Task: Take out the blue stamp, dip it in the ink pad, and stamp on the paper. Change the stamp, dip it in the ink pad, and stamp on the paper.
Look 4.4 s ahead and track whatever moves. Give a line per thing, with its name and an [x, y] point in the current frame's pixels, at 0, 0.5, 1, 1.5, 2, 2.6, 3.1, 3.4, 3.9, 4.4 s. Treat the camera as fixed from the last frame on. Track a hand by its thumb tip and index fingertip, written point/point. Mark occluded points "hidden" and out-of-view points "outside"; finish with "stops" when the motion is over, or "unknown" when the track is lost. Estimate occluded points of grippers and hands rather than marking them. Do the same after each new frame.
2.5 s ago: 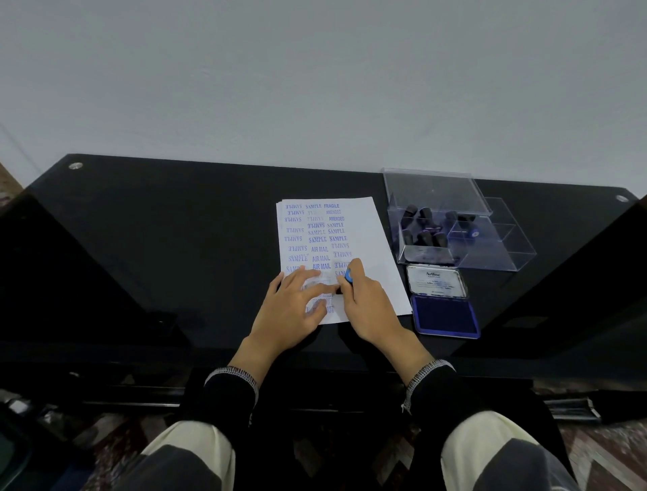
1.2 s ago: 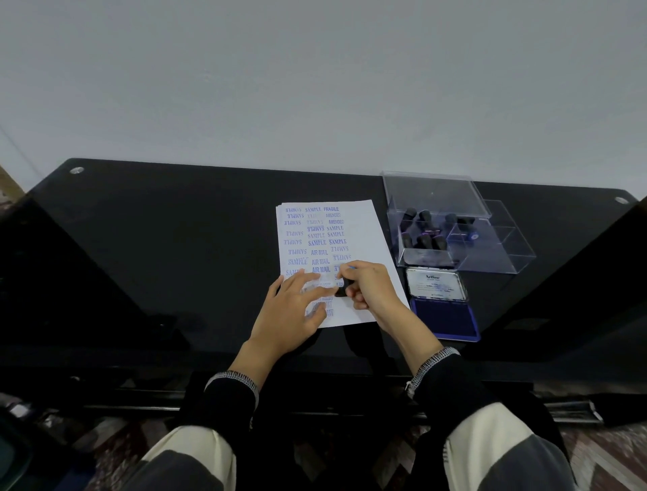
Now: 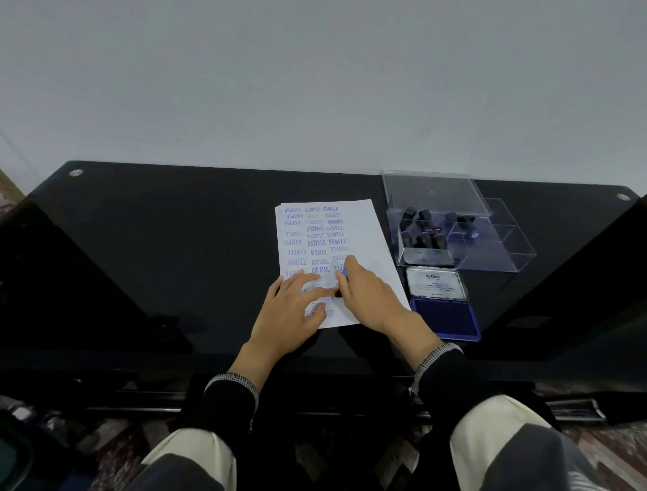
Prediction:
black stamp with blue cap: [342, 283] [342, 285] [358, 280] [404, 275] [407, 269] [450, 213] [405, 198] [407, 205] [409, 196] [405, 208]
left hand: [320, 304]/[332, 289] [321, 304]/[332, 291] [322, 303]/[315, 276] [320, 301]/[314, 274] [315, 303]/[321, 298] [357, 267]/[361, 260] stops
right hand: [337, 272]/[345, 279] [338, 276]/[345, 281] [363, 261]/[364, 275] [423, 273]/[406, 275] [417, 267]/[408, 270] [450, 203]/[447, 207] [407, 196]/[407, 193] [410, 201]/[408, 203] [413, 189]/[417, 192] [406, 198]/[411, 195]

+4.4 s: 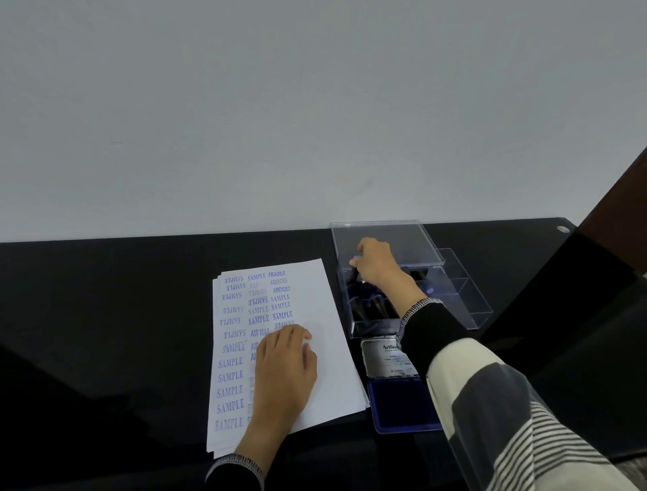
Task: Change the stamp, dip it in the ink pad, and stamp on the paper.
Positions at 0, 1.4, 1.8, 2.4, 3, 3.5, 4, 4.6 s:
black stamp with blue cap: hidden hidden hidden [380, 252] [382, 245] [403, 280] [420, 371] [418, 381]
left hand: [304, 348]/[309, 339] [304, 349]/[308, 340] [305, 349]/[309, 340] [304, 349]/[308, 340] [304, 348]/[309, 340] [309, 354]/[312, 339] [394, 443]/[375, 369] [397, 439]/[375, 369]
right hand: [353, 259]/[359, 255] [372, 268]/[394, 269] [371, 272]/[384, 269] [375, 252]/[381, 256] [376, 244]/[380, 252] [396, 285]/[403, 266] [421, 354]/[418, 362] [414, 372]/[411, 378]

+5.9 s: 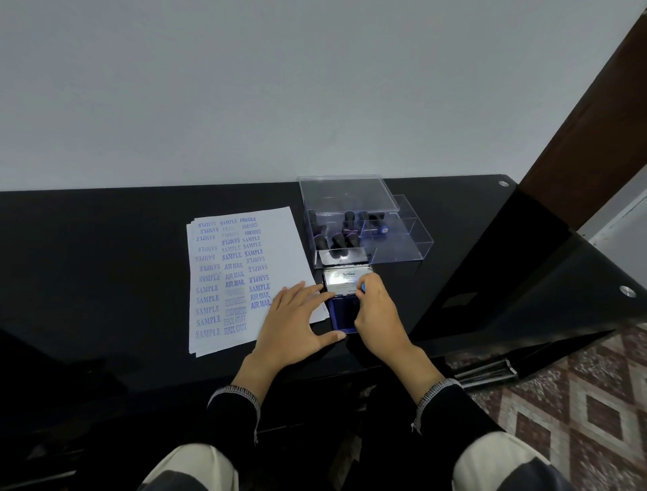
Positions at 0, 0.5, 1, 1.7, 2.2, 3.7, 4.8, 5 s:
right hand: [367, 303]/[359, 294] [362, 300]/[357, 297] [359, 294]/[358, 293] [358, 296]/[359, 295] [361, 296]/[359, 290] [363, 283]/[356, 291] [361, 278]/[355, 290] [364, 283]/[358, 295]

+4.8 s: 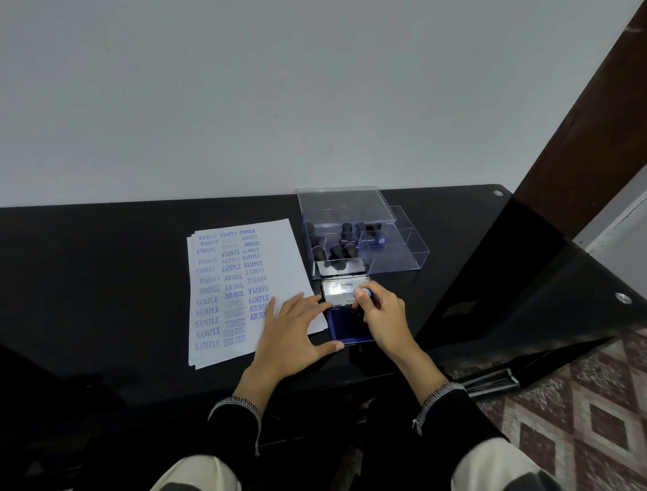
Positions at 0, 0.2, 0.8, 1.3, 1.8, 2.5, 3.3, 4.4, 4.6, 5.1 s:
black stamp with blue cap: [363, 302] [365, 306] [368, 304] [363, 305] [342, 296] [262, 310] [257, 320] stops
left hand: [345, 341]/[331, 298] [344, 340]/[331, 297] [344, 340]/[331, 298] [344, 340]/[331, 297] [272, 297]/[285, 287] [231, 329]/[236, 306] [231, 334]/[244, 318] [228, 338]/[249, 328] stops
right hand: [358, 289]/[353, 300] [361, 294]/[356, 306] [367, 292]/[362, 304] [360, 296]/[355, 304] [340, 284]/[330, 287] [258, 296]/[255, 295] [248, 307]/[246, 308] [249, 307]/[244, 321] [254, 306]/[244, 309] [253, 312]/[247, 320]

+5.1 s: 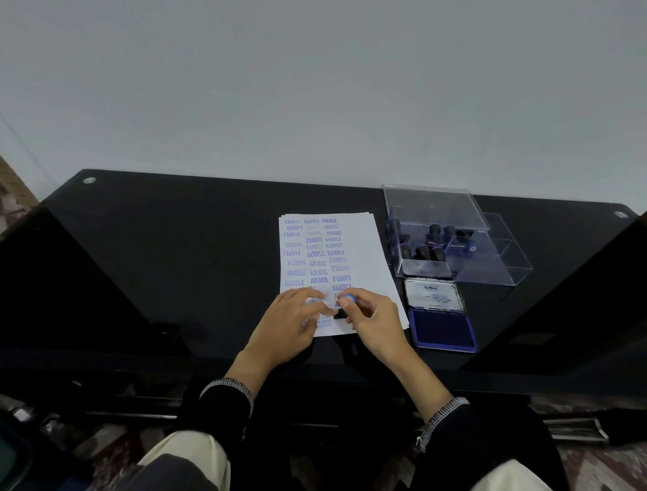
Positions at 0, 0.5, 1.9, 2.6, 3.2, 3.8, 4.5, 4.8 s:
black stamp with blue cap: [343, 308] [344, 306] [342, 305] [343, 305] [342, 308] [387, 294] [388, 289] [437, 293]
left hand: [312, 317]/[331, 312] [312, 317]/[331, 312] [314, 314]/[330, 302] [320, 314]/[318, 293] [318, 313]/[317, 290] [337, 328]/[319, 289] [332, 321]/[323, 303] [373, 317]/[374, 308]
right hand: [342, 297]/[336, 304] [342, 292]/[334, 290] [343, 301]/[345, 298] [342, 297]/[343, 295] [343, 308]/[342, 303] [402, 288]/[391, 289] [403, 281]/[395, 281] [443, 288]/[442, 288]

